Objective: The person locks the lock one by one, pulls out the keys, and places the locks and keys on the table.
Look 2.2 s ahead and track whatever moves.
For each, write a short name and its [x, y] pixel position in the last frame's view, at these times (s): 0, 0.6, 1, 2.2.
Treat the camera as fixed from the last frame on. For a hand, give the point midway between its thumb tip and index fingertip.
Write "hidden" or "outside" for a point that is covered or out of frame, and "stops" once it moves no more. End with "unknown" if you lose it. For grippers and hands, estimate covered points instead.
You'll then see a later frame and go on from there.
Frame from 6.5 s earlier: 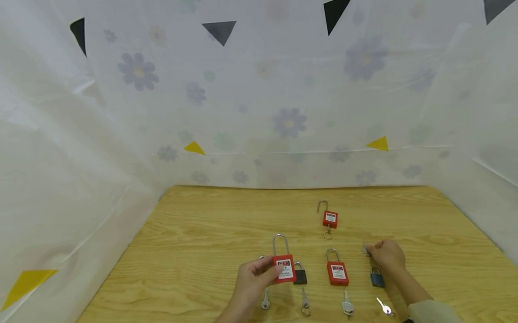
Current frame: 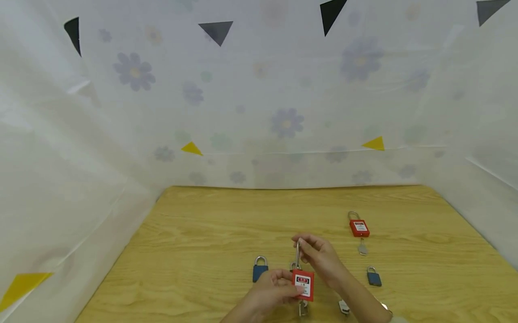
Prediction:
left hand: [304, 286] [306, 288] [308, 285] [306, 274]
right hand: [297, 240] [302, 241] [305, 240] [313, 237]

